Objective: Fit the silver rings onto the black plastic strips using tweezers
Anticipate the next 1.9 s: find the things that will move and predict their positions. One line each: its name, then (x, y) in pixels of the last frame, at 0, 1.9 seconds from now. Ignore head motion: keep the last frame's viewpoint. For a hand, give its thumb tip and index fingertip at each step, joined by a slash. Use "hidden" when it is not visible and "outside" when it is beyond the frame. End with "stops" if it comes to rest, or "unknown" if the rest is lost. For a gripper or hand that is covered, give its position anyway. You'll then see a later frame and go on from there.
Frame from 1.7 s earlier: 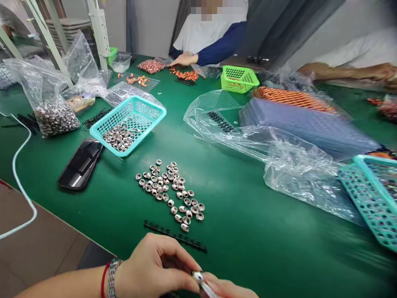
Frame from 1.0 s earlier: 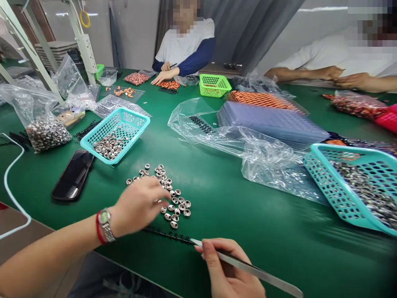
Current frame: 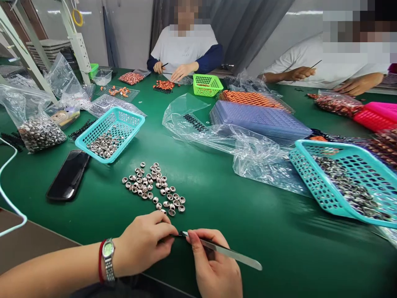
silver ring: (164, 212) (173, 255)
left hand: (167, 236)/(178, 238) (195, 275)/(182, 259)

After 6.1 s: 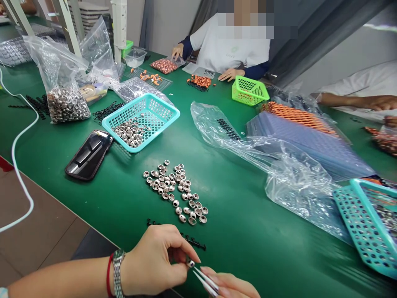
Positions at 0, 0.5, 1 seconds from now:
left hand: (184, 273)/(201, 272) (142, 154)/(150, 139) (180, 222)/(180, 218)

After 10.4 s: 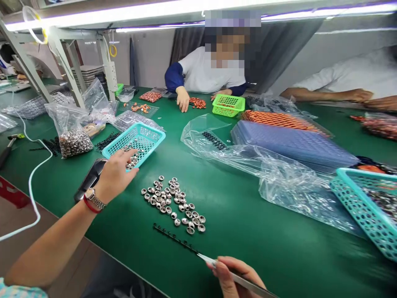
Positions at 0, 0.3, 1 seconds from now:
metal tweezers: hidden (253, 283) (240, 268)
left hand: (139, 171)/(146, 160) (192, 230)/(194, 231) (174, 241)/(180, 245)

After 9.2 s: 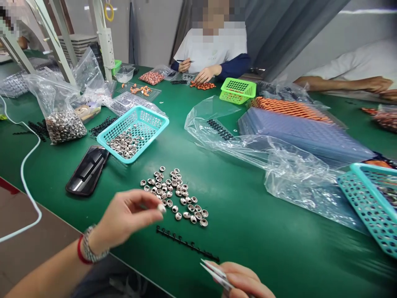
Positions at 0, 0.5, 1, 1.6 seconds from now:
metal tweezers: hidden (229, 255) (237, 255) (237, 254)
left hand: (167, 214)/(160, 206) (163, 198)/(164, 202) (164, 237)/(171, 240) (165, 234)/(171, 237)

